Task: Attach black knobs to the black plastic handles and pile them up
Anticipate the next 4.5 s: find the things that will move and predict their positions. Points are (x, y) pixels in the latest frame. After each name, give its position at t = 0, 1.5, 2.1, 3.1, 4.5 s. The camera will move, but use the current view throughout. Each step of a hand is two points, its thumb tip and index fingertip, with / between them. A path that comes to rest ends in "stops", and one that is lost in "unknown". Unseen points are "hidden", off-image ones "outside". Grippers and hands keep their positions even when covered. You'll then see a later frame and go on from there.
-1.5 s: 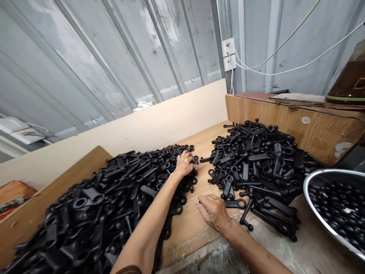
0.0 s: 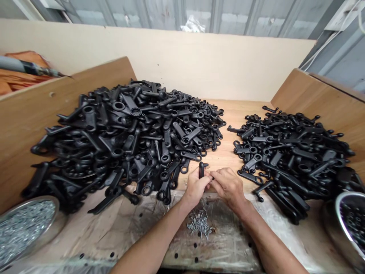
black plastic handle: (202, 170) (213, 177) (252, 179) hidden hidden
black plastic handle: hidden hidden hidden (157, 136) (200, 169)
black ball knob: hidden hidden hidden (225, 127) (214, 176)
left hand: (212, 177)/(209, 174) (212, 182)/(215, 178) (194, 164)/(175, 145) (156, 153)/(151, 144) (203, 175)/(206, 174)
right hand: (212, 179)/(208, 178) (218, 171)/(218, 178) (265, 174)/(261, 179) (221, 135)/(220, 136) (216, 175)/(211, 171)

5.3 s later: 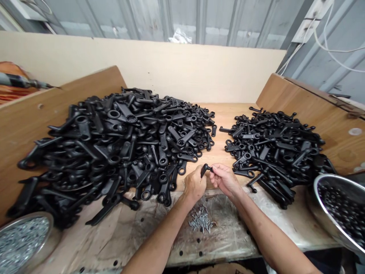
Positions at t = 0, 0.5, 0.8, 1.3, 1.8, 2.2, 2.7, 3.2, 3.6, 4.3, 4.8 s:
steel bowl: (341, 212) (341, 212) (341, 212) (341, 212) (341, 208) (352, 216) (256, 160) (217, 148) (217, 145) stops
batch of black ball knobs: (344, 210) (344, 210) (344, 210) (344, 210) (339, 210) (350, 218) (256, 165) (217, 151) (217, 151) stops
black plastic handle: (204, 170) (205, 171) (226, 172) (248, 173) hidden hidden hidden hidden hidden hidden hidden
left hand: (202, 174)/(206, 170) (203, 177)/(205, 173) (213, 177)/(201, 155) (198, 165)/(186, 150) (212, 174)/(209, 167) (221, 184)/(218, 176) (222, 172)/(225, 167) (197, 157)/(198, 152) (202, 157)/(188, 152) (221, 172)/(216, 159) (228, 201)/(231, 186)
right hand: (213, 167)/(212, 170) (212, 168)/(211, 171) (233, 172)/(229, 175) (254, 179)/(254, 177) outside outside (284, 195)/(285, 191) (231, 165)/(233, 160) (229, 160)/(235, 153) unknown

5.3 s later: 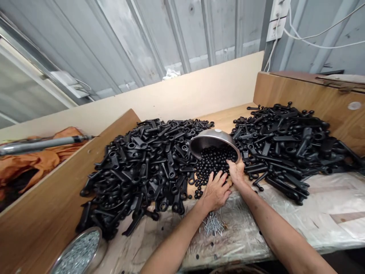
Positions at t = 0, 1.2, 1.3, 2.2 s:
batch of black ball knobs: (213, 164) (211, 165) (212, 165) (208, 170)

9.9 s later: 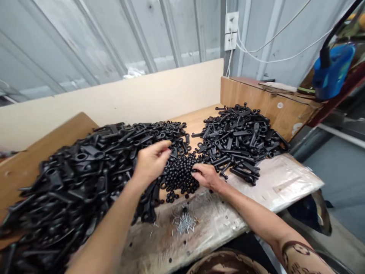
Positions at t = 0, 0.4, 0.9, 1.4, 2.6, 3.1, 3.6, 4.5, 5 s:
black plastic handle: (187, 139) (189, 135) (190, 146) (158, 168) (160, 182) (171, 182) (172, 189) (174, 180) (177, 179)
black ball knob: hidden hidden hidden (194, 164) hidden (181, 175) (180, 175) (179, 174) hidden
left hand: (169, 149)/(169, 144) (190, 142)/(192, 140) (192, 137)/(191, 136) (171, 170)/(172, 166) (164, 177)/(170, 174) (179, 185)/(180, 172) (182, 191)/(184, 188) (179, 185)/(182, 176) (183, 184)/(180, 174)
right hand: (195, 174)/(193, 173) (200, 177)/(201, 181) (199, 178)/(198, 180) (196, 164)/(195, 162) (174, 184)/(174, 186) (182, 173)/(181, 174) (180, 179)/(178, 181) (180, 173)/(178, 173) (179, 171)/(178, 173)

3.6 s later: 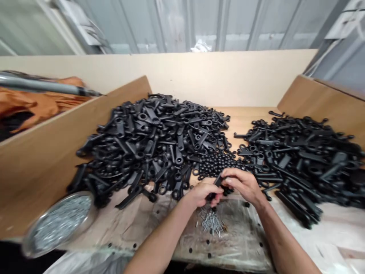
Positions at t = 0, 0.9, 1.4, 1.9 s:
black plastic handle: (216, 186) (216, 176) (218, 176) hidden
left hand: (224, 193)/(224, 190) (217, 182)/(222, 174) (221, 183)/(219, 170) (186, 160)/(175, 149)
right hand: (228, 181)/(224, 180) (225, 172)/(222, 170) (226, 170)/(222, 171) unknown

